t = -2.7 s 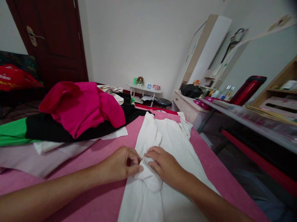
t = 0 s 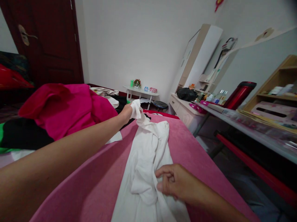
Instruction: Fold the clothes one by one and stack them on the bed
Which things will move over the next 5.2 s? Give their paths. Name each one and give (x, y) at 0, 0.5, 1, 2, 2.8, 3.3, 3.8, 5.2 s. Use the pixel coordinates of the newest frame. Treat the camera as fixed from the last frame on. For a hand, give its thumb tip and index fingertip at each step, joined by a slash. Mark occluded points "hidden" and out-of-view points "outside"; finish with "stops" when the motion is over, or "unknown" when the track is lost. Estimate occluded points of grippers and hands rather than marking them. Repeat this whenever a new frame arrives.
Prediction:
white long-sleeved shirt: (149, 163) (149, 160) (152, 169) (148, 189) (150, 176) (150, 167) (150, 167) (149, 178)
left hand: (139, 104)/(140, 105) (131, 92)/(135, 93) (156, 160)/(167, 154) (155, 172)/(173, 167) (149, 170)/(147, 172) outside (159, 147)/(156, 137) (136, 153)/(146, 148)
right hand: (158, 182)/(154, 176) (157, 131)/(157, 125) (162, 131)/(159, 133) (162, 193)/(157, 178) (162, 178)/(156, 170) (164, 218)/(152, 217) (174, 130)/(173, 129) (163, 156)/(157, 144)

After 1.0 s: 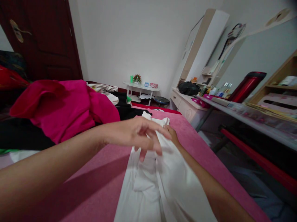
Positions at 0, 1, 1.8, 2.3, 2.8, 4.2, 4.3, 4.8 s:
white long-sleeved shirt: (155, 170) (151, 188) (153, 176) (153, 166) (153, 165) (152, 175) (150, 178) (150, 176)
left hand: (160, 161)/(171, 153) (158, 171)/(177, 165) (152, 169)/(150, 172) outside (161, 144)/(158, 134) (138, 151)/(148, 146) (135, 161)/(148, 159) outside
right hand: (164, 127)/(161, 129) (166, 194)/(160, 176) (166, 177)/(159, 169) (169, 220)/(156, 220) (176, 126)/(176, 125) (166, 153)/(160, 141) (166, 169)/(157, 158) outside

